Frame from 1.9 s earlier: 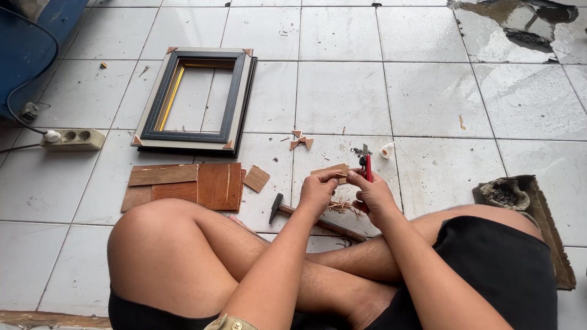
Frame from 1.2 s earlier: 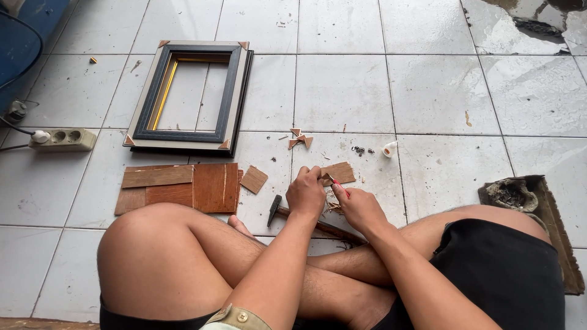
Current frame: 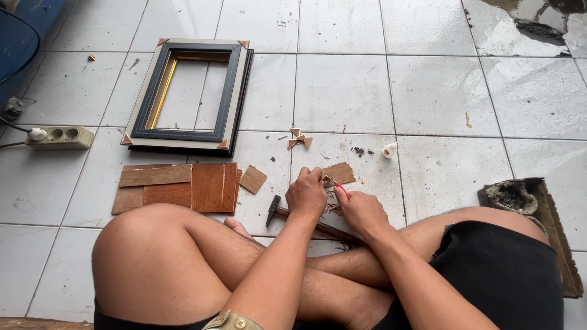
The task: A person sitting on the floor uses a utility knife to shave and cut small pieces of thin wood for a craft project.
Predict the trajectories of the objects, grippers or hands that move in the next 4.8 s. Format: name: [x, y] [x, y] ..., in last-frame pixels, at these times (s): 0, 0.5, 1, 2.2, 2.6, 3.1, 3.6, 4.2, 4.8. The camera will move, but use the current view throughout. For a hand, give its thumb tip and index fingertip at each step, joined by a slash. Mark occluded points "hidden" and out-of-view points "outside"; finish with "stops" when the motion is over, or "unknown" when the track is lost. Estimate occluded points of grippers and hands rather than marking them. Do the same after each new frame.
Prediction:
red utility knife: [340, 188] [345, 183] [353, 169] [337, 186] [340, 187] [338, 186] [360, 175] [357, 173] [338, 186]
small triangular wood piece: [327, 180] [318, 170] [331, 172] [323, 174] [325, 177] [327, 177] [335, 177] [334, 175] [325, 181]
left hand: [318, 183]/[319, 184] [318, 175]/[317, 178] [332, 175]/[328, 173] [318, 178]/[320, 175] [319, 181]/[321, 178] [321, 180]/[323, 178] [330, 182]/[335, 181] [325, 178]/[332, 183] [321, 180]/[325, 186]
right hand: [336, 188]/[344, 211] [346, 177]/[344, 201] [337, 176]/[345, 184] [333, 186]/[339, 205] [338, 188]/[346, 209] [337, 186]/[344, 208] [343, 174]/[343, 187] [341, 173]/[343, 186] [340, 188]/[346, 212]

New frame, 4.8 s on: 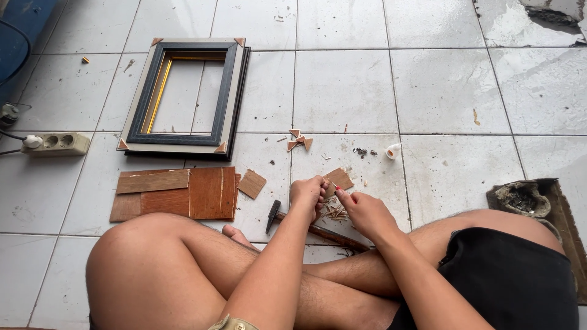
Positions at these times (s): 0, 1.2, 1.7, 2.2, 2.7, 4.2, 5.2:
red utility knife: [338, 190] [343, 197] [343, 196] [343, 196] [342, 193] [342, 191] [352, 196]

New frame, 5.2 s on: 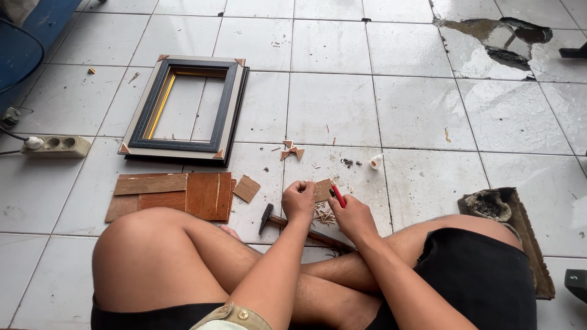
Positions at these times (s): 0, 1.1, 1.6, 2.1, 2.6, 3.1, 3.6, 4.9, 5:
red utility knife: [338, 195] [349, 186] [349, 184] [357, 182] [354, 182] [353, 181] [353, 184] [344, 182] [344, 182]
small triangular wood piece: [304, 186] [327, 195] [327, 194] [335, 194] [337, 192] [334, 193] [295, 152] stops
small thin wood strip: hidden hidden hidden hidden hidden hidden [305, 220] [326, 186] [324, 187]
left hand: [312, 188]/[314, 192] [321, 195]/[323, 193] [321, 190]/[321, 190] [335, 195]/[331, 196] [337, 195]/[331, 195] [330, 192]/[326, 188] [286, 183]/[281, 181] [321, 192]/[314, 185] [317, 190]/[310, 183]
right hand: [330, 202]/[336, 213] [336, 200]/[341, 197] [333, 199]/[341, 193] [340, 190]/[347, 190] [338, 191]/[343, 189] [339, 191]/[345, 190] [343, 193]/[346, 193] [329, 192]/[335, 190] [334, 189]/[336, 190]

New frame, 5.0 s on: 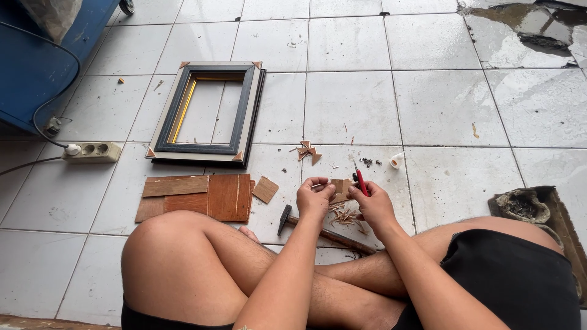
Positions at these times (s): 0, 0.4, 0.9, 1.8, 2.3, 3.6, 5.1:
red utility knife: [360, 181] [358, 183] [355, 185] [345, 193] [346, 192] [351, 205] [355, 201]
left hand: [333, 189]/[325, 182] [325, 190]/[331, 187] [334, 189]/[337, 192] [333, 193]/[334, 195] [334, 193]/[331, 194] [335, 194]/[330, 195] [333, 193]/[335, 195]
right hand: [350, 187]/[352, 188] [353, 188]/[353, 194] [354, 190]/[356, 198] [347, 196]/[352, 209] [347, 195]/[351, 211] [349, 207]/[360, 228] [356, 207]/[357, 224]

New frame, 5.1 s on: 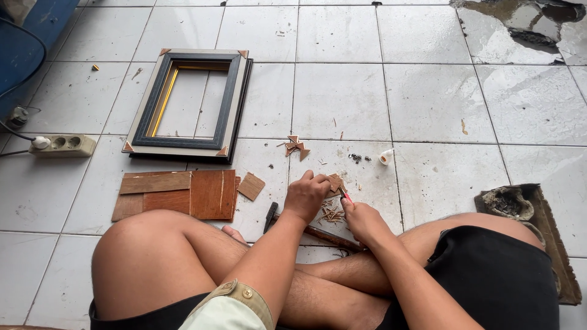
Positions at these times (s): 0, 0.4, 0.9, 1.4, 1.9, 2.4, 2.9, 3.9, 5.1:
red utility knife: [346, 195] [345, 186] [336, 182] [341, 196] [341, 203] [365, 172] [343, 182] [349, 184] [343, 182]
small thin wood strip: [335, 182] [333, 181] [332, 178] [334, 181] [332, 185] [337, 186] [329, 197] [319, 194] [326, 193]
right hand: [346, 201]/[347, 219] [346, 189]/[348, 207] [336, 186]/[339, 203] [338, 197]/[348, 216] [341, 206]/[349, 228] [364, 178]/[357, 195] [335, 196]/[340, 200] [342, 193]/[349, 205] [338, 197]/[336, 200]

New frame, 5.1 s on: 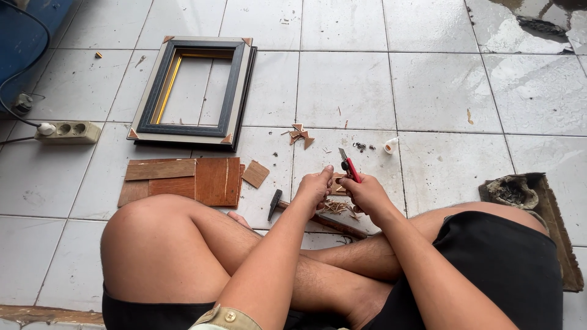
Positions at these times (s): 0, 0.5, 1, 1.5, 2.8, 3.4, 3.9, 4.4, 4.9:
red utility knife: [350, 168] [349, 167] [346, 179] [344, 186] [343, 190] [341, 191] [339, 187] [337, 186] [346, 193]
small thin wood strip: [333, 179] [336, 178] [330, 178] [322, 183] stops
left hand: [328, 166]/[328, 185] [329, 171]/[329, 178] [323, 172]/[317, 177] [314, 179]/[323, 187] [319, 178]/[316, 187] stops
right hand: [344, 182]/[343, 185] [342, 177]/[346, 187] [343, 187]/[345, 195] [339, 187]/[347, 202] [337, 189]/[350, 208] [337, 190]/[349, 208] [335, 187]/[347, 206] [333, 187]/[344, 203] [340, 192]/[351, 211]

